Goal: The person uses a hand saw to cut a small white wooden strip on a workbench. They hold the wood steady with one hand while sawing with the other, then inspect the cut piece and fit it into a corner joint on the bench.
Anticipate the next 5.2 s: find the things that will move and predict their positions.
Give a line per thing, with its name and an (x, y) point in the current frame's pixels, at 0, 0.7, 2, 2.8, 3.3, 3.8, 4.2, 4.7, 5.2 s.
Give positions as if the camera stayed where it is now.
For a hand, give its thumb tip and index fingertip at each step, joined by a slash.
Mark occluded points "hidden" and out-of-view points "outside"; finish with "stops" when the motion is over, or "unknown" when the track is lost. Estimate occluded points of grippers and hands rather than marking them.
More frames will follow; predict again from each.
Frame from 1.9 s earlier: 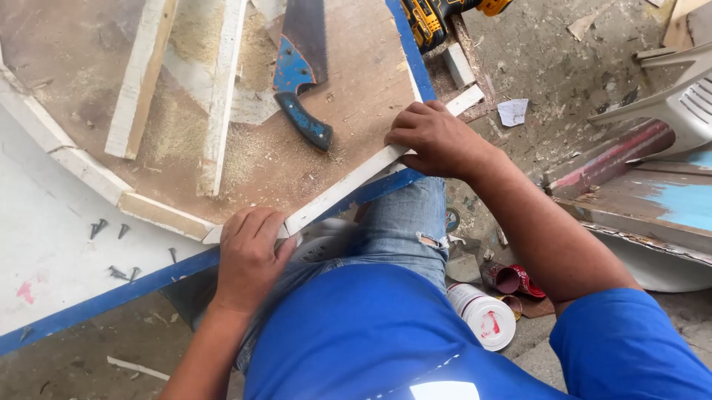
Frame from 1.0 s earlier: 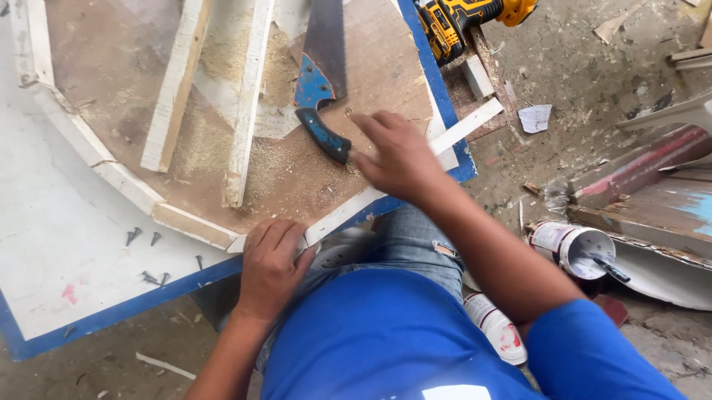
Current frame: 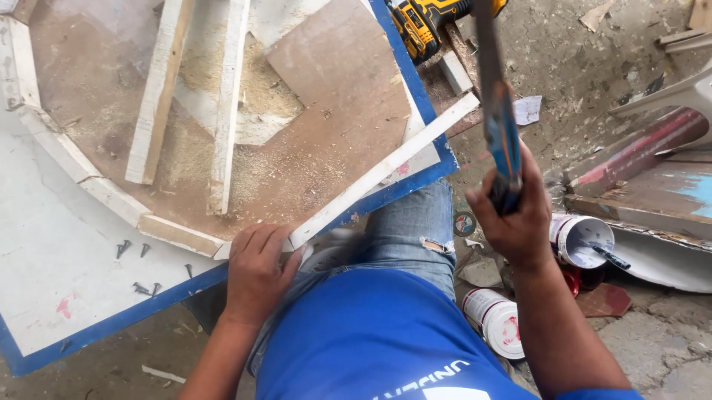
hand saw with blue handle: (491, 72) (384, 138) (385, 139) (380, 141) (381, 136) (381, 138) (384, 140) (392, 158) (432, 213)
left hand: (305, 247)/(293, 229) (387, 178)/(391, 169) (383, 170)/(388, 172) (379, 172)/(388, 173) (383, 174)/(388, 175) (385, 175)/(388, 176) (383, 172)/(386, 175) (367, 173)/(386, 159) (377, 165)/(382, 162)
right hand: (471, 191)/(518, 144) (440, 224)/(435, 201) (433, 214)/(425, 182) (435, 223)/(426, 189) (434, 222)/(424, 187) (434, 219)/(424, 182) (435, 219)/(423, 185) (448, 241)/(436, 210) (491, 297)/(479, 260)

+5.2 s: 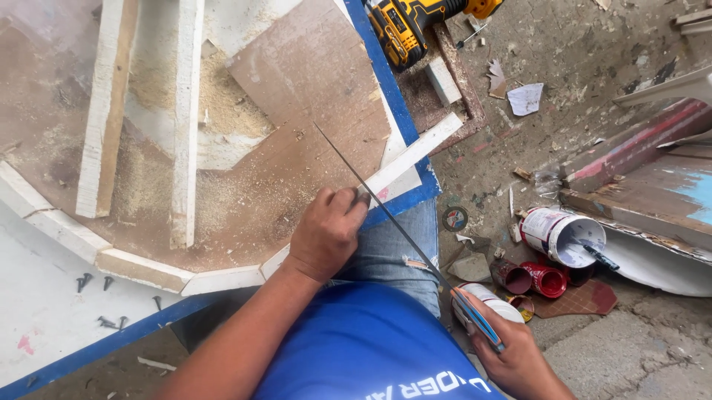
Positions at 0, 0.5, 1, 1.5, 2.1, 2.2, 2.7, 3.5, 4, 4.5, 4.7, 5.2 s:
hand saw with blue handle: (414, 244) (420, 251) (431, 266) (368, 187) (373, 187) (377, 186) (414, 176) (414, 176) (404, 173) (400, 176) (401, 174) (416, 159)
long thin white wooden strip: (187, 106) (187, 106) (187, 106) (187, 106) (187, 106) (187, 106) (185, 75) (259, 68) stops
long thick white wooden strip: (111, 89) (111, 89) (111, 89) (111, 89) (111, 89) (111, 89) (111, 89) (111, 89) (113, 40) (193, 85) (201, 84) (203, 80)
left hand: (354, 201)/(359, 196) (352, 199)/(357, 206) (357, 196)/(362, 193) (356, 200)/(360, 196) (350, 215)/(354, 208) (356, 210)/(349, 192) (171, 146)/(172, 122) (273, 112)/(238, 74) (117, 115)/(113, 112) (219, 129)/(208, 133) (228, 132)/(212, 134) (366, 213)/(351, 199)
right hand: (472, 332)/(462, 293) (481, 336)/(471, 297) (491, 357)/(481, 318) (425, 272)/(411, 234) (421, 275)/(414, 236) (421, 277)/(419, 234) (434, 274)/(434, 258) (436, 276)/(437, 255) (432, 274)/(435, 243) (425, 273)/(425, 249) (426, 272)/(426, 245) (432, 268)/(434, 273)

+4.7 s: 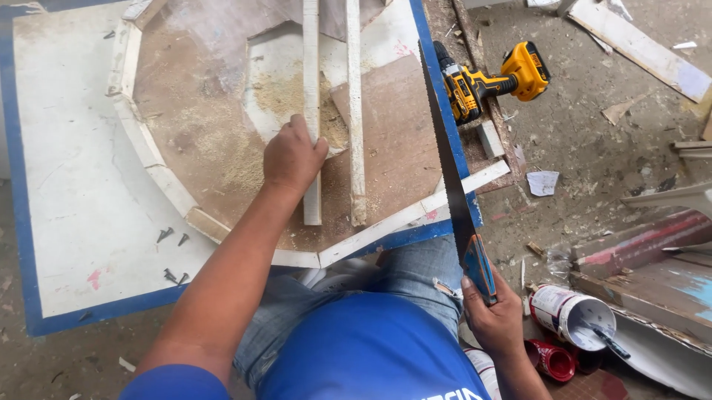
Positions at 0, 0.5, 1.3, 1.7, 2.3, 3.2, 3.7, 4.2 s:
hand saw with blue handle: (455, 194) (472, 182) (482, 177) (448, 172) (433, 166) (393, 125) (393, 127) (397, 143)
short white wooden strip: (417, 211) (416, 209) (315, 119) (320, 121) (370, 112) stops
left hand: (319, 138)/(306, 136) (415, 226)/(406, 211) (308, 128)/(306, 118) (325, 129)/(315, 119) (347, 121)/(361, 113) (362, 104)/(356, 105) (376, 104)/(356, 110) (374, 98)/(357, 104)
right hand: (465, 281)/(467, 260) (473, 277)/(473, 283) (477, 280)/(477, 289) (455, 275)/(454, 277) (444, 266)/(449, 234) (415, 206)/(420, 172) (418, 212)/(425, 171) (420, 224)/(426, 191)

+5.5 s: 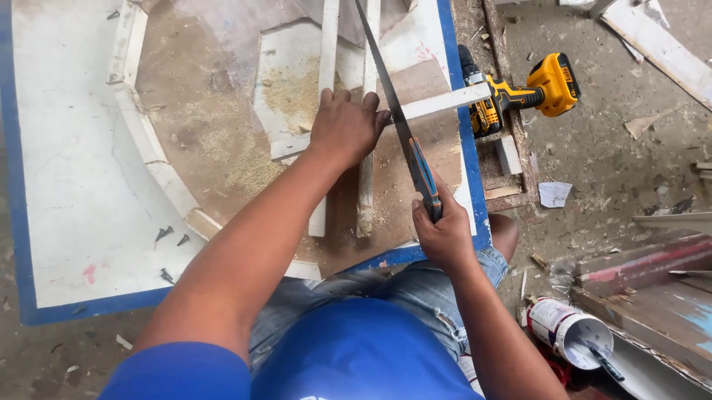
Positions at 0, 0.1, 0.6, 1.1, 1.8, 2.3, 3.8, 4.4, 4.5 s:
hand saw with blue handle: (395, 109) (397, 110) (394, 134) (394, 137) (427, 236) (393, 128) (392, 127) (430, 231) (417, 196)
short white wooden strip: (382, 119) (384, 118) (379, 137) stops
left hand: (390, 110)/(369, 109) (389, 110)/(368, 113) (386, 125)/(359, 130) (385, 126)/(360, 130) (380, 123)/(361, 132) (385, 122)/(362, 130) (385, 125)/(356, 147) (383, 125)/(352, 152) (386, 126)/(354, 155)
right hand: (422, 207)/(425, 172) (421, 205)/(426, 170) (416, 227)/(421, 192) (415, 226)/(420, 191) (451, 331)/(458, 292) (411, 210)/(413, 179) (416, 213)/(419, 182) (457, 325)/(465, 288) (442, 279)/(450, 245)

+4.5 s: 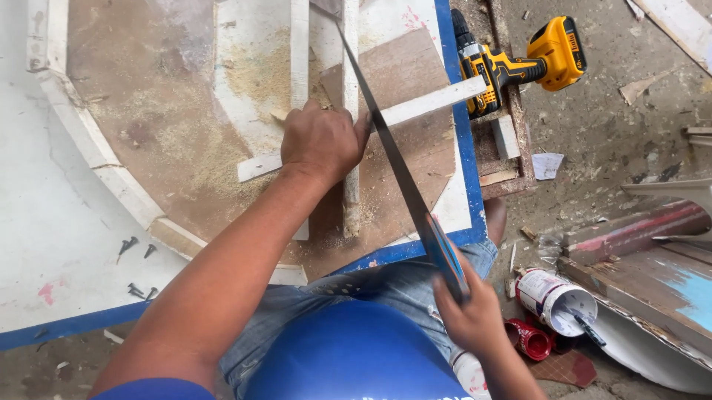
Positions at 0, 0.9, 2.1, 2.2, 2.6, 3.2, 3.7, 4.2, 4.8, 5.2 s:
hand saw with blue handle: (409, 191) (381, 111) (417, 206) (436, 248) (369, 90) (418, 210) (402, 176) (383, 121) (431, 238) (368, 88)
right hand: (437, 281)/(445, 243) (409, 213)/(408, 192) (450, 315)/(459, 276) (462, 357)/(473, 313) (399, 197)/(403, 160) (447, 304)/(451, 265) (430, 270)/(433, 232) (417, 223)/(423, 191) (456, 353)/(466, 309) (400, 196)/(403, 156)

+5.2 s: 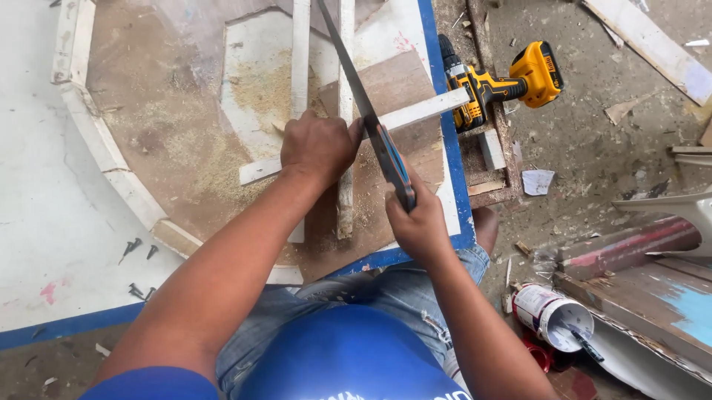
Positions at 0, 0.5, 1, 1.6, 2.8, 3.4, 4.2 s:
hand saw with blue handle: (362, 100) (407, 216) (390, 177) (361, 98) (417, 242) (374, 129) (365, 105)
right hand: (391, 199)/(394, 163) (429, 304)/(438, 267) (415, 269)/(423, 231) (392, 200)/(390, 162) (447, 339)/(453, 302) (403, 224)/(403, 189) (390, 201)/(395, 171)

